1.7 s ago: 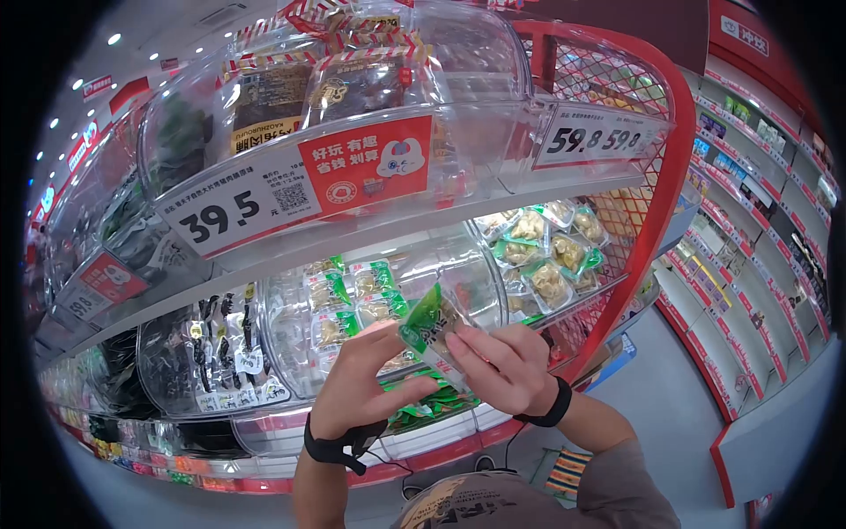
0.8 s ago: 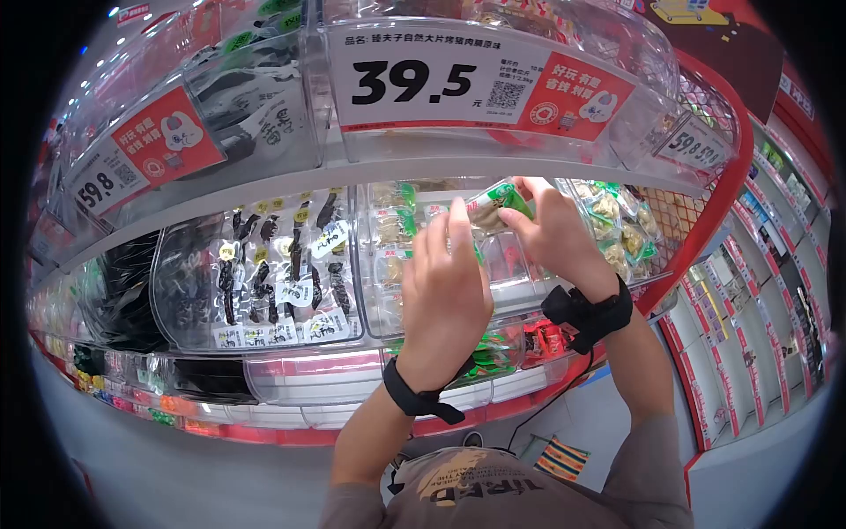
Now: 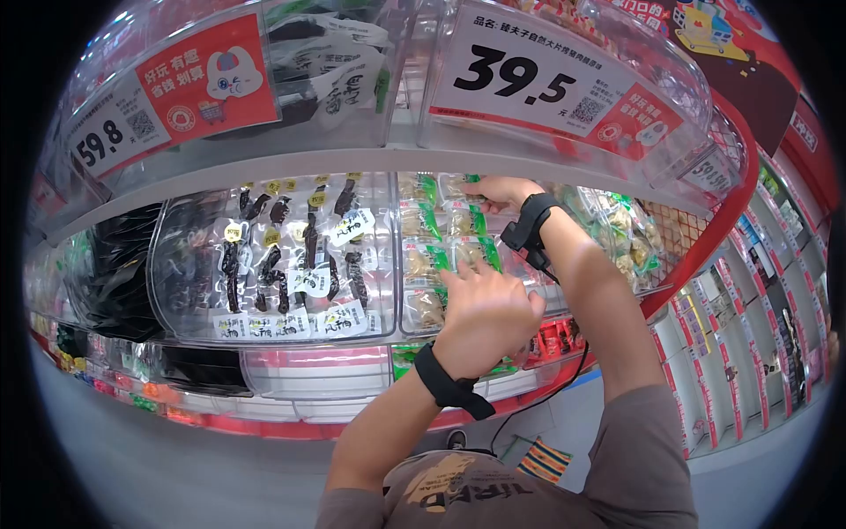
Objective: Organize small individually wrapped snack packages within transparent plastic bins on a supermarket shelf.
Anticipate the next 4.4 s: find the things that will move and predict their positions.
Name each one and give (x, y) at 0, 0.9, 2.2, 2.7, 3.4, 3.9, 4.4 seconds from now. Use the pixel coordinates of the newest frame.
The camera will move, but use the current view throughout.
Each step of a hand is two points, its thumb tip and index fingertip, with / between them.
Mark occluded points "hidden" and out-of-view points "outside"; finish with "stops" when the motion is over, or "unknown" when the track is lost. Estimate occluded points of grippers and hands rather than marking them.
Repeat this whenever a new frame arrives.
green and clear snack packet: hidden hidden hidden (625, 221) (630, 227) (631, 258) (590, 240)
left hand: (524, 297)/(494, 296) (526, 297)/(497, 299) (521, 297)/(510, 283) (522, 297)/(514, 279) (522, 299)/(516, 280) (586, 297)/(580, 275) (581, 264)/(567, 233)
right hand: (462, 187)/(468, 191) (476, 220)/(486, 226) (622, 250)/(619, 238) (624, 255)/(633, 243) (657, 226)/(659, 227) (662, 260)/(663, 256) (655, 262)/(661, 260)

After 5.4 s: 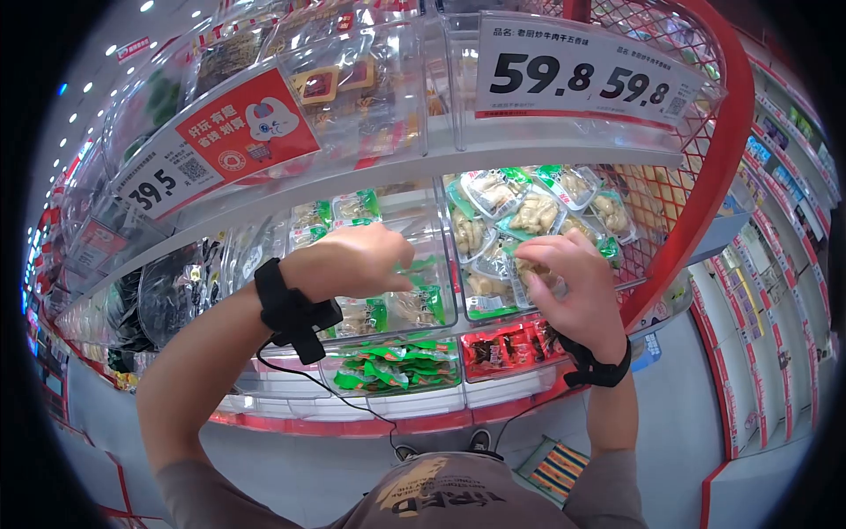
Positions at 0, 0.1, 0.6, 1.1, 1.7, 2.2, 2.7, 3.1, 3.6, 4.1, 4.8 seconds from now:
green and clear snack packet: hidden hidden hidden (529, 252) (508, 252) (389, 242) (401, 260) (409, 267) stops
green and clear snack packet: hidden hidden hidden hidden hidden hidden hidden (522, 221) (537, 219) (470, 262) (398, 222)
left hand: (402, 293)/(399, 270) (399, 287)/(394, 269) (387, 309)/(386, 293) (367, 308)/(363, 295) (434, 303)/(434, 262) (391, 251)/(399, 229) (402, 260)/(400, 239) (407, 268)/(412, 243) (418, 253)/(418, 240) (451, 273)/(444, 253) (392, 221)/(394, 202)
right hand: (534, 277)/(525, 257) (530, 276)/(520, 255) (509, 287)/(540, 243) (528, 267)/(543, 235) (526, 254)/(542, 224) (490, 251)/(508, 224) (519, 239)/(526, 211) (515, 243)/(533, 192) (537, 226)/(547, 210) (492, 252)/(493, 233) (517, 239)/(527, 209)

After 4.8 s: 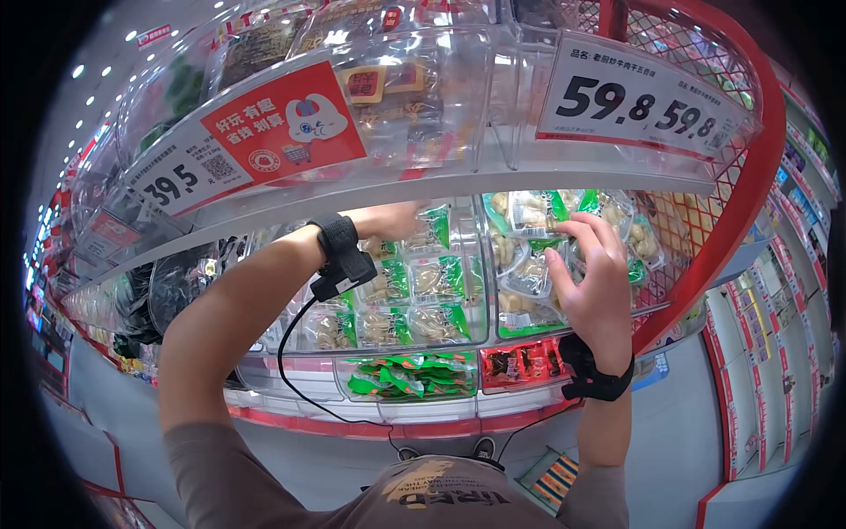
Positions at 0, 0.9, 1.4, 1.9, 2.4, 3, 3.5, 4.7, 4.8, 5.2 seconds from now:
green and clear snack packet: hidden hidden (548, 209) (485, 226) (353, 220) (397, 209) (426, 203) stops
green and clear snack packet: hidden hidden hidden hidden hidden hidden (518, 209) (526, 217) (533, 238) (362, 279)
left hand: (420, 229)/(423, 209) (421, 228)/(431, 228) (436, 229)/(443, 229) (476, 198)/(478, 218) (353, 204)/(362, 197) (420, 211)/(417, 198) (426, 204)/(425, 189) (513, 243)/(505, 217) (515, 257)/(505, 239) (353, 256)/(358, 269)
right hand: (551, 258)/(563, 228) (537, 277)/(534, 236) (551, 262)/(553, 217) (558, 291)/(520, 262) (548, 303)/(530, 267) (551, 291)/(545, 254) (535, 277)/(541, 249) (593, 266)/(566, 241) (597, 273)/(572, 246) (587, 285)/(566, 270)

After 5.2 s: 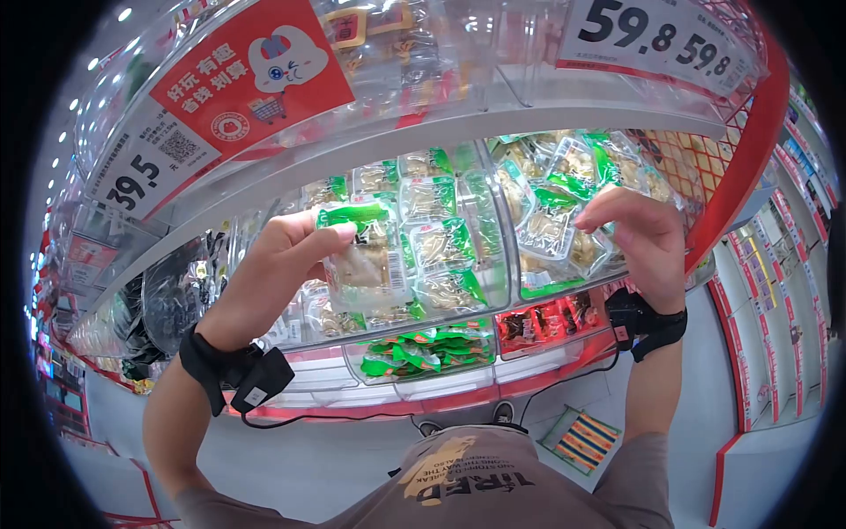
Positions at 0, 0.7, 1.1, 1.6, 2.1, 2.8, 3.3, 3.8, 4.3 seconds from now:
green and clear snack packet: (362, 254) (330, 308) stops
green and clear snack packet: (547, 227) (547, 227) (547, 227) (550, 215) (556, 216) (469, 246) (389, 286) (385, 300) (390, 300)
left hand: (350, 228)/(357, 243) (318, 303)/(327, 279) (321, 320)/(330, 278) (333, 335)/(343, 303) (342, 321)/(351, 307) (460, 227)/(467, 233) (384, 274)/(386, 252) (385, 294)/(391, 271) (378, 308)/(380, 275)
right hand: (613, 234)/(589, 220) (615, 233)/(591, 215) (590, 212)/(588, 179) (556, 248)/(551, 203) (574, 225)/(560, 200) (606, 236)/(580, 193) (571, 212)/(575, 172) (585, 203)/(570, 160) (599, 211)/(572, 165)

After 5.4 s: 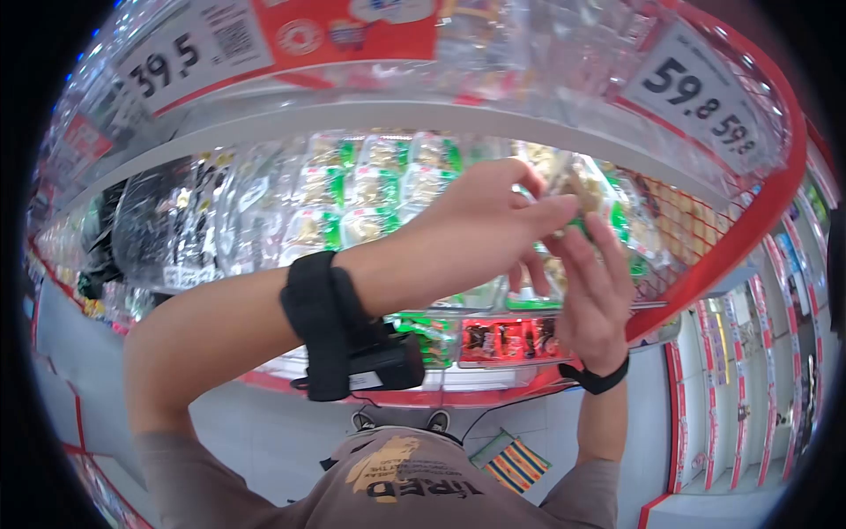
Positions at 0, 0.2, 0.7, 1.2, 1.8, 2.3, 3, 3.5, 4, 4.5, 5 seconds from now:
green and clear snack packet: (582, 196) (572, 200) (472, 198) (408, 171) (429, 266) (436, 273) stops
green and clear snack packet: hidden hidden (553, 227) (553, 227) (553, 227) (553, 227) (544, 235) (549, 229) (553, 248) (531, 236) (416, 165)
left hand: (583, 198)/(555, 214) (562, 210)/(545, 211) (439, 194)/(439, 191) (396, 161)/(397, 140) (447, 256)/(454, 246) (440, 269)/(445, 236) (472, 223)/(471, 230) (479, 226)/(472, 243) (523, 252)/(517, 218) (503, 261)/(507, 219) (392, 168)/(399, 117)
right hand: (567, 271)/(554, 247) (555, 285)/(540, 266) (595, 262)/(615, 223) (594, 262)/(613, 220) (594, 263)/(609, 226) (565, 259)/(569, 224) (561, 251)/(579, 221) (579, 250)/(585, 239) (576, 285)/(583, 267) (572, 280)/(554, 261) (575, 292)/(588, 235)

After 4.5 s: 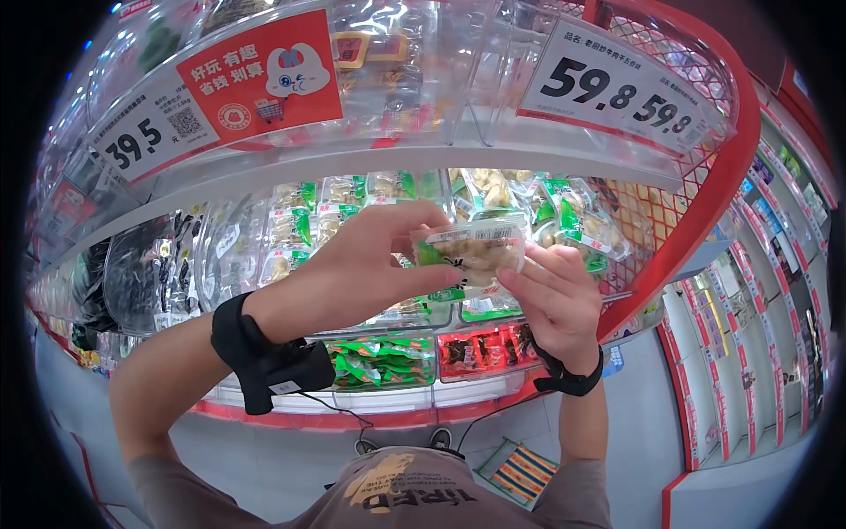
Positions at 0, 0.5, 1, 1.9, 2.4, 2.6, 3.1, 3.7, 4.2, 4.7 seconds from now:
green and clear snack packet: (473, 251) (359, 202) (286, 256) (282, 260) (282, 260) (282, 260) (282, 260) (282, 260) (282, 260) hidden
left hand: (445, 279)/(447, 239) (335, 209)/(339, 160) (271, 255)/(290, 259) (289, 304)/(300, 300) (287, 330)/(284, 325) (286, 327)/(277, 331) (294, 328)/(291, 325) (293, 325)/(286, 314) (308, 324)/(300, 277) (313, 334)/(308, 286)
right hand: (522, 286)/(497, 271) (527, 297)/(526, 242) (527, 297)/(518, 254) (528, 292)/(516, 259) (530, 293)/(514, 263) (530, 291)/(516, 263) (530, 287)/(516, 272) (526, 285)/(513, 273) (502, 275)/(505, 227) (515, 248)/(513, 230)

